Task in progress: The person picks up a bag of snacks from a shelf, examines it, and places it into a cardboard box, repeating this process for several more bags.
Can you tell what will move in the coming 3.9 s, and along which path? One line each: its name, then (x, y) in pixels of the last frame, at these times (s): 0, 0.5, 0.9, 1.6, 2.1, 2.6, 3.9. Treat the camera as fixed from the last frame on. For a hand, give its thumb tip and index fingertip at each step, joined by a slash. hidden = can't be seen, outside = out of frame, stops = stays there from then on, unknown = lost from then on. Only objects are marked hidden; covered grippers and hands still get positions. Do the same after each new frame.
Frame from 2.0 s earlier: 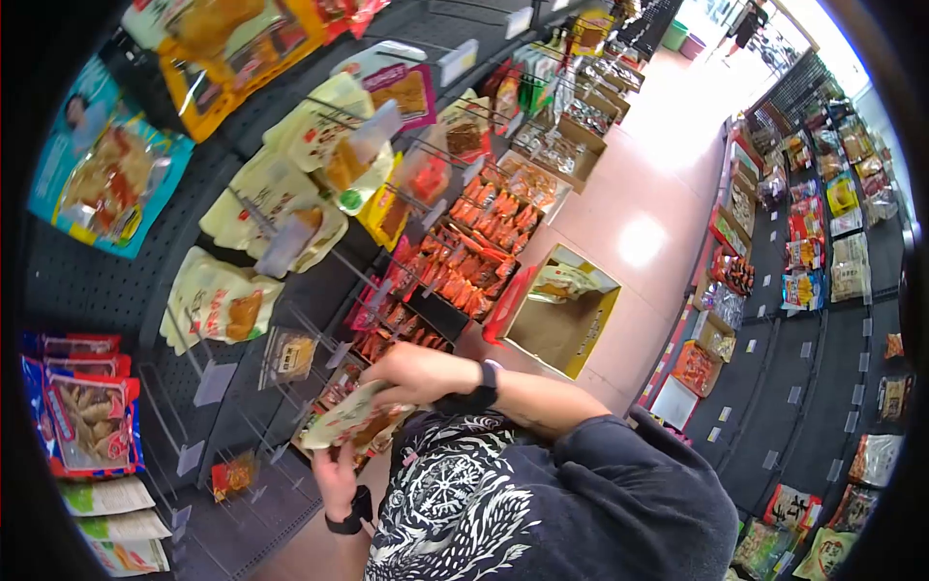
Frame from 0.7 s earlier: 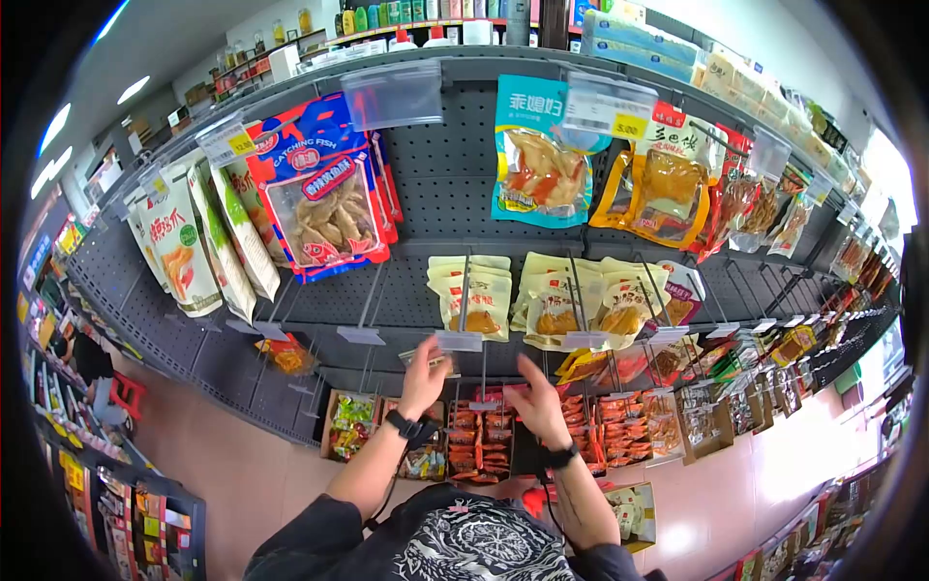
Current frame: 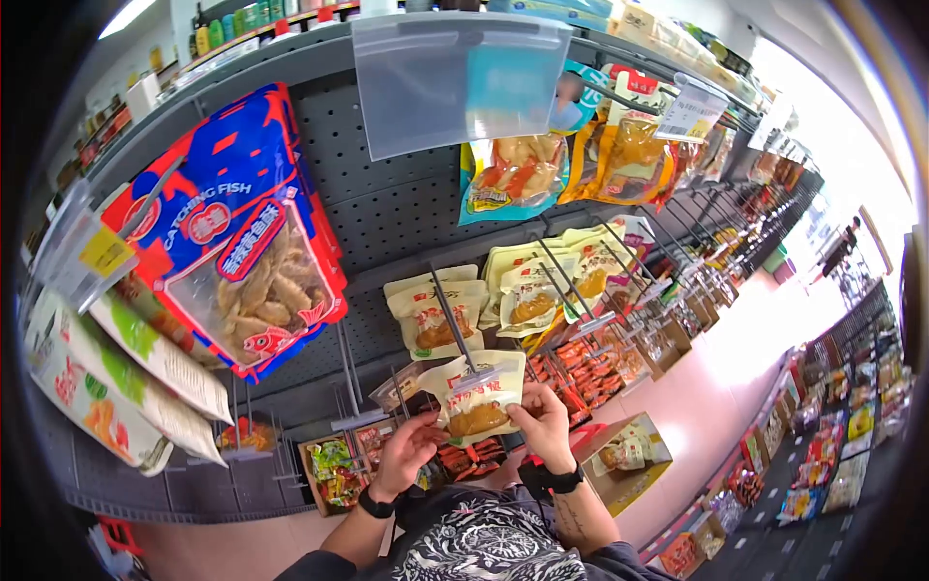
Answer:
cream snack bag: (473, 397) (479, 407) (550, 449) (631, 448) hidden hidden hidden
cream snack bag: (438, 320) (438, 320) (438, 320) (438, 320) (438, 320) (439, 320) (615, 443)
left hand: (433, 446)/(435, 417) (439, 459)/(438, 429) (503, 470)/(509, 453) (574, 474)/(577, 463) (486, 425)/(474, 405) (432, 359)/(400, 328) (566, 476)/(567, 453)
right hand: (510, 404)/(515, 391) (517, 417)/(519, 408) (587, 454)/(578, 441) (641, 459)/(638, 455) (562, 409)/(554, 392) (471, 344)/(483, 309) (638, 459)/(633, 449)

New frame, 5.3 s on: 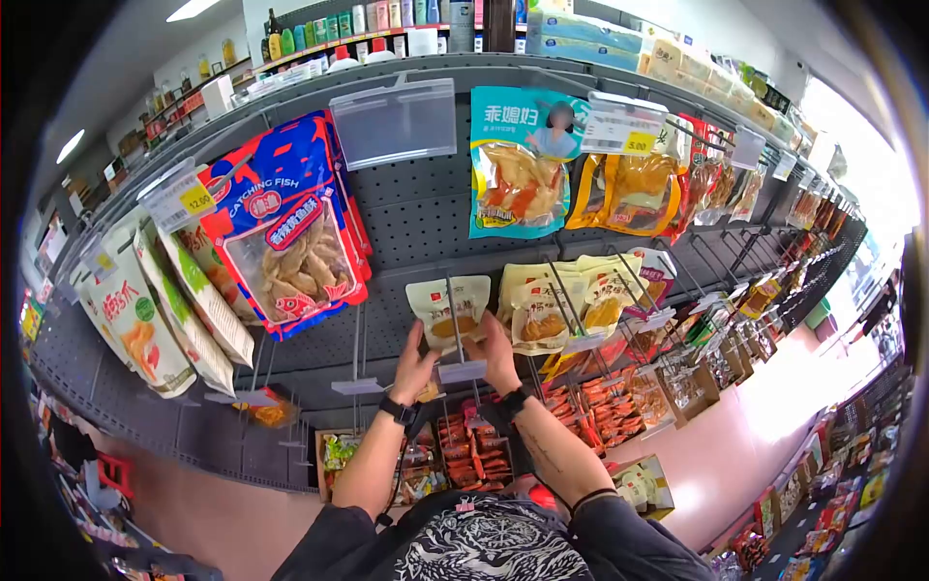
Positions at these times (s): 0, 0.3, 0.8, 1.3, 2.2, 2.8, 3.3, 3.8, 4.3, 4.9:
cream snack bag: (450, 314) (454, 362) (466, 408) (539, 445) hidden hidden hidden hidden hidden hidden
cream snack bag: (543, 312) (543, 312) (543, 312) (543, 312) (543, 312) (543, 327) (571, 392) (590, 448) (634, 498) hidden
left hand: (435, 350)/(418, 319) (415, 389)/(418, 369) (417, 446)/(425, 429) (495, 474)/(496, 457) (523, 437)/(524, 418) (522, 360)/(510, 323) (517, 435)/(530, 396) (553, 466)/(555, 437) (592, 491)/(595, 465) (534, 385)/(516, 358)
right hand: (465, 340)/(483, 310) (484, 371)/(490, 363) (506, 413)/(510, 407) (569, 449)/(575, 425) (627, 446)/(635, 436) (563, 348)/(576, 335) (598, 399)/(600, 395) (598, 463)/(599, 449) (632, 509)/(638, 506) (601, 375)/(604, 357)

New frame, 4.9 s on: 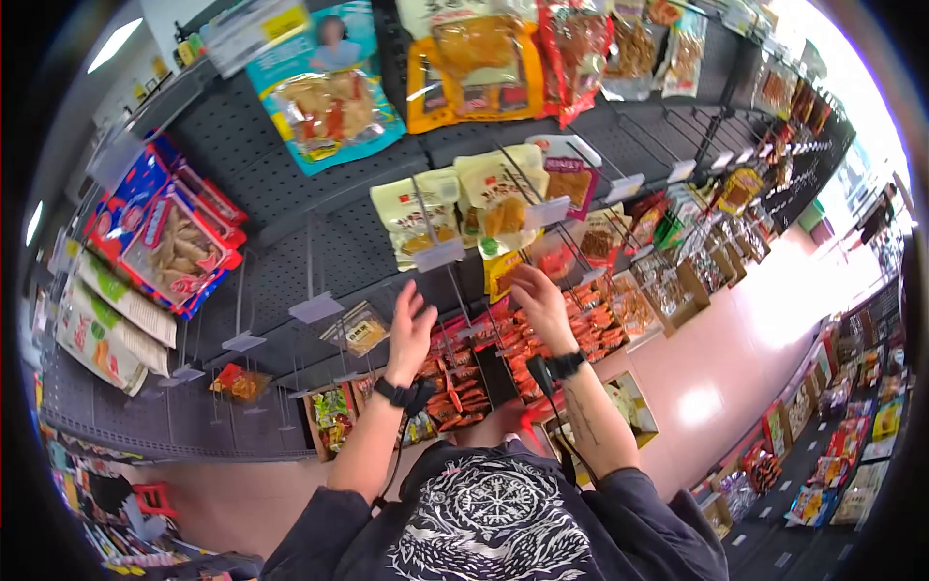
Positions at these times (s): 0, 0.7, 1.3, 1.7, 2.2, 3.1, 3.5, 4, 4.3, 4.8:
cream snack bag: (421, 219) (415, 222) (421, 236) (441, 295) (512, 353) hidden hidden hidden hidden hidden
cream snack bag: hidden hidden hidden (421, 216) (421, 216) (421, 216) (423, 221) (444, 299) (443, 310) (622, 415)
left hand: (431, 311)/(411, 284) (389, 249)/(364, 229) (394, 263)/(387, 239) (412, 346)/(412, 311) (492, 401)/(487, 362) (429, 317)/(407, 292) (413, 261)/(389, 235) (393, 342)/(395, 305) (394, 366)/(398, 326) (495, 408)/(501, 384)
right hand: (513, 289)/(517, 268) (449, 250)/(452, 238) (437, 252)/(451, 263) (476, 301)/(476, 293) (539, 372)/(538, 355) (530, 332)/(536, 308) (439, 239)/(463, 211) (475, 312)/(482, 298) (483, 314)/(483, 304) (632, 428)/(636, 422)

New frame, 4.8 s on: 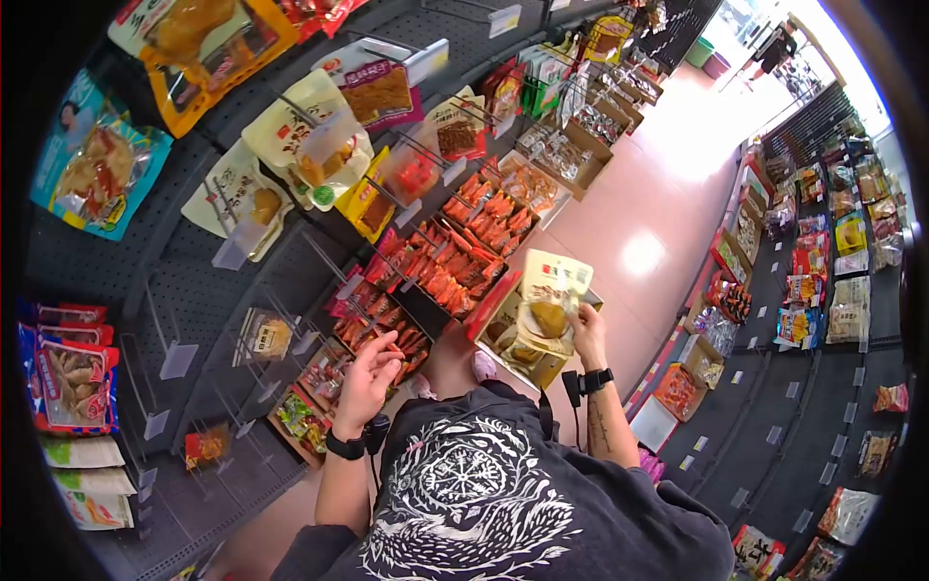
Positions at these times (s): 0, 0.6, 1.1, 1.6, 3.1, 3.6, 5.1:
cream snack bag: (241, 202) (241, 202) (239, 203) (281, 287) (548, 307) stops
open yellow cardboard box: (537, 328) (537, 328) (537, 328) (537, 328) (539, 320) (540, 318) (610, 264)
left hand: (395, 362)/(392, 334) (317, 308)/(292, 289) (243, 244)/(214, 226) (260, 361)/(250, 314) (389, 407)/(387, 387) (377, 426)/(375, 407) (575, 363)/(557, 352)
right hand: (568, 314)/(570, 306) (417, 281)/(413, 257) (260, 216)/(271, 171) (314, 274)/(318, 254) (520, 382)/(518, 374) (527, 374)/(524, 369) (617, 323)/(610, 319)

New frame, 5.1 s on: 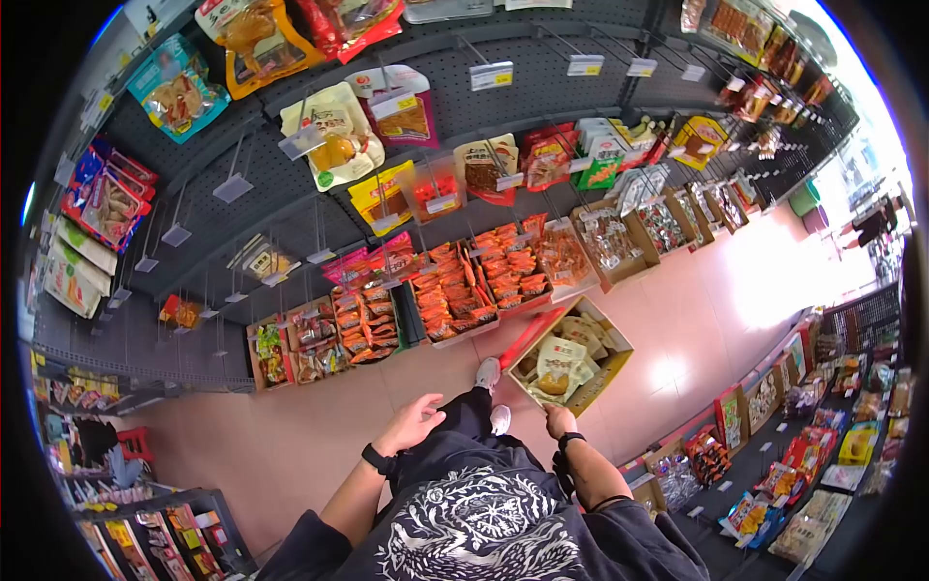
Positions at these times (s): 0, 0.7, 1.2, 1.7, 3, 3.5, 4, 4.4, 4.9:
cream snack bag with green dot: (334, 137) (334, 137) (331, 153) (308, 181) hidden hidden hidden hidden hidden
cream snack bag with green dot: hidden hidden hidden (298, 106) (298, 106) (283, 142) (269, 153) (376, 183) (578, 336)
open yellow cardboard box: (570, 359) (579, 328) stops
left hand: (444, 416)/(440, 399) (321, 222)/(306, 202) (313, 192)/(302, 166) (283, 239)/(283, 207) (325, 201)/(309, 186) (313, 199)/(300, 176) (298, 250)/(286, 215) (346, 268)/(335, 234) (515, 337)/(518, 316)
right hand: (547, 417)/(544, 410) (421, 253)/(430, 230) (350, 171)/(359, 153) (331, 182)/(335, 172) (371, 187)/(391, 153) (357, 170)/(369, 154) (357, 202)/(370, 181) (407, 236)/(416, 213) (586, 364)/(598, 350)

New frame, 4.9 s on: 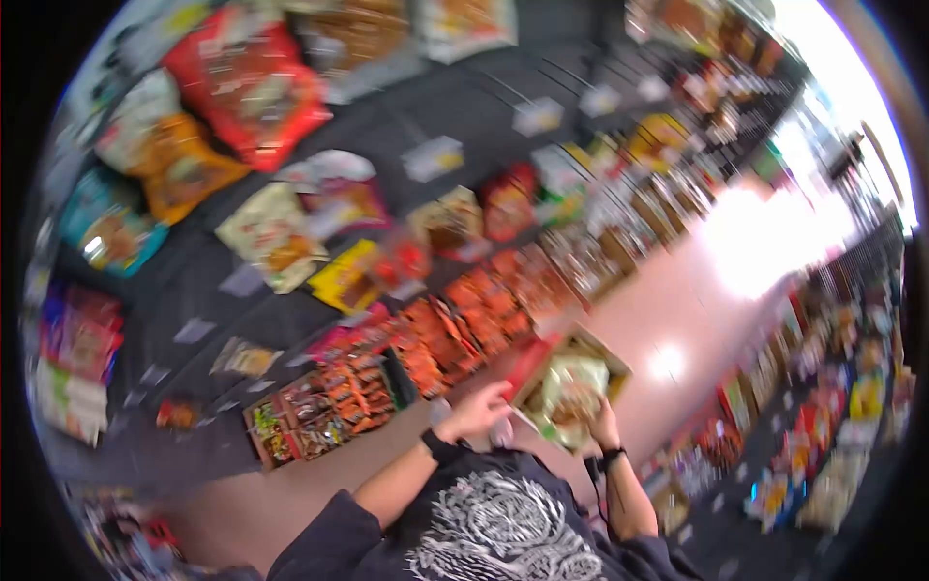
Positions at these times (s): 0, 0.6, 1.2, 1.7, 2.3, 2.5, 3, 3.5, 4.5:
cream snack bag with green dot: (274, 238) (274, 238) (286, 298) (351, 345) (566, 390) hidden hidden hidden hidden
cream snack bag with green dot: hidden hidden (272, 232) (272, 232) (272, 232) (272, 232) (274, 236) (285, 311) (567, 386)
left hand: (507, 410)/(507, 386) (276, 300)/(251, 286) (271, 343)/(259, 316) (330, 383)/(326, 356) (459, 405)/(460, 381) (391, 379)/(384, 357) (279, 277)/(257, 264) (272, 369)/(268, 344) (473, 405)/(477, 384)
right hand: (582, 410)/(591, 393) (318, 284)/(325, 242) (313, 302)/(318, 289) (382, 352)/(385, 335) (579, 402)/(590, 397) (507, 372)/(508, 358) (295, 257)/(311, 216) (328, 324)/(333, 306) (574, 409)/(593, 397)

